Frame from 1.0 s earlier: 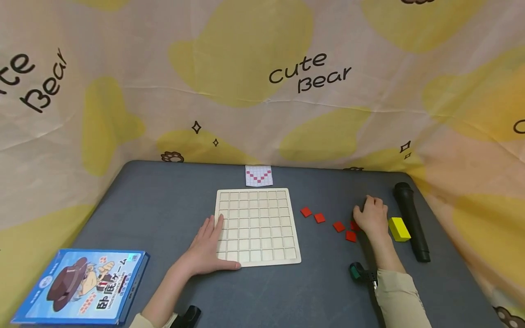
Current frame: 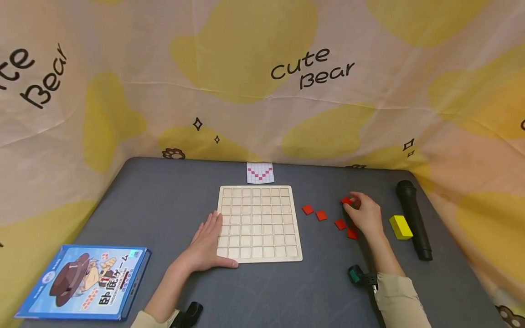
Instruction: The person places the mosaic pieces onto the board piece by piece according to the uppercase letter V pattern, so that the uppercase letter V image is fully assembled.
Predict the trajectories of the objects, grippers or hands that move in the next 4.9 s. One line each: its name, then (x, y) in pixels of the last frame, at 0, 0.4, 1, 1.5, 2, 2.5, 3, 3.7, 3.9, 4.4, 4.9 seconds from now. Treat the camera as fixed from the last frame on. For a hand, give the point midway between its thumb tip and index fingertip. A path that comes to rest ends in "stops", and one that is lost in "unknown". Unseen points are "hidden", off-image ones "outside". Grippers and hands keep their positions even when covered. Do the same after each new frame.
red square mosaic tile: (347, 201) (310, 206) (275, 222) (261, 237) stops
red square mosaic tile: (308, 210) (308, 210) (308, 210) (308, 210) (308, 210) (308, 209) (307, 209) (308, 208) (304, 208) (279, 216) (253, 226)
right hand: (345, 199) (309, 205) (271, 221) (258, 236) (256, 237) (289, 215) (306, 211) (308, 208) (303, 209) (278, 214) (250, 224)

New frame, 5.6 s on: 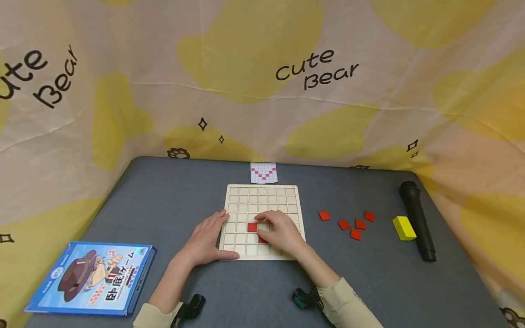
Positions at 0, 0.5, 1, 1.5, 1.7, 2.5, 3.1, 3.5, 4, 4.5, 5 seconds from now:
red square mosaic tile: (324, 216) (324, 216) (324, 216) (324, 215) (321, 215) (311, 213) (280, 215) (261, 218) (244, 218) stops
right hand: (253, 225) (276, 221) (310, 217) (318, 216) (318, 215) (308, 214) (278, 216) (259, 218) (241, 217) (241, 216) (245, 215)

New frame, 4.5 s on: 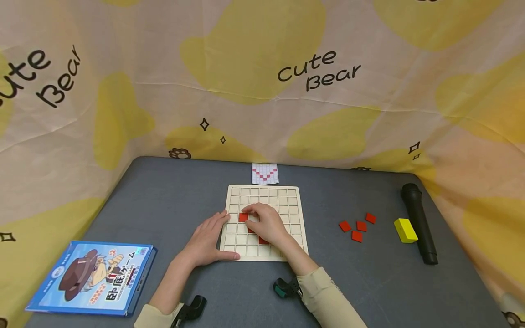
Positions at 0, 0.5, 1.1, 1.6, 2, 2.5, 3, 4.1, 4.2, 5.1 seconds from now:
red square mosaic tile: (345, 226) (345, 226) (345, 226) (345, 226) (344, 226) (343, 225) (337, 224) (317, 219) (313, 218) (274, 216)
right hand: (241, 217) (246, 216) (272, 215) (298, 218) (323, 221) (340, 223) (334, 223) (314, 219) (310, 218) (270, 216)

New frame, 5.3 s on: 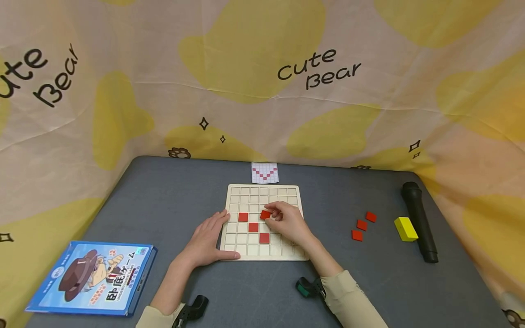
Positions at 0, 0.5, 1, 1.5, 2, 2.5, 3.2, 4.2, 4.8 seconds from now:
red square mosaic tile: (266, 214) (249, 212) (236, 209) stops
red square mosaic tile: (362, 225) (362, 225) (362, 225) (362, 225) (362, 225) (362, 225) (362, 225) (355, 222) (348, 219)
right hand: (263, 215) (246, 212) (234, 211) (232, 211) (239, 210) (266, 211) (303, 220) (343, 220) (344, 220)

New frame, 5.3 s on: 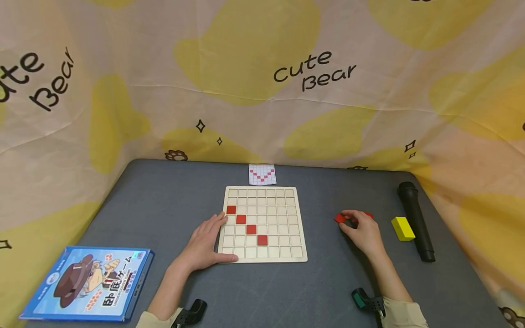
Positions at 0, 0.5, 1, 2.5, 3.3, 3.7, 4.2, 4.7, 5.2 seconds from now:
red square mosaic tile: (340, 218) (333, 218) (307, 222) (273, 229) stops
red square mosaic tile: (355, 235) (355, 235) (355, 235) (355, 235) (355, 235) (355, 235) (354, 235) (349, 230) (336, 226)
right hand: (340, 219) (332, 219) (305, 223) (273, 229) (311, 226) (338, 229) (350, 233) (347, 230) (335, 226)

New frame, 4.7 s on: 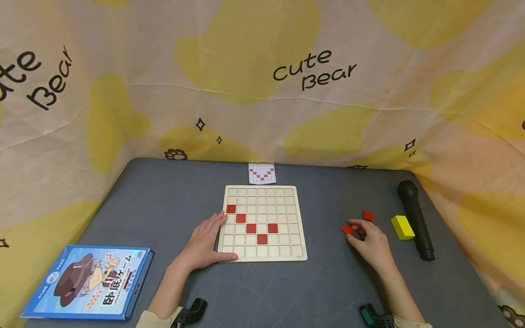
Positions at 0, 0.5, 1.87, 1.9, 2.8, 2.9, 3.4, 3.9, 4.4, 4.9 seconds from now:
red square mosaic tile: (348, 230) (336, 225) (285, 218) stops
red square mosaic tile: (368, 216) (368, 216) (368, 216) (368, 216) (368, 216) (368, 216) (368, 216) (366, 215) (364, 215) (356, 213)
right hand: (346, 230) (334, 226) (283, 219) (282, 219) (282, 218) (284, 217) (308, 211) (339, 208) (355, 212) (354, 212)

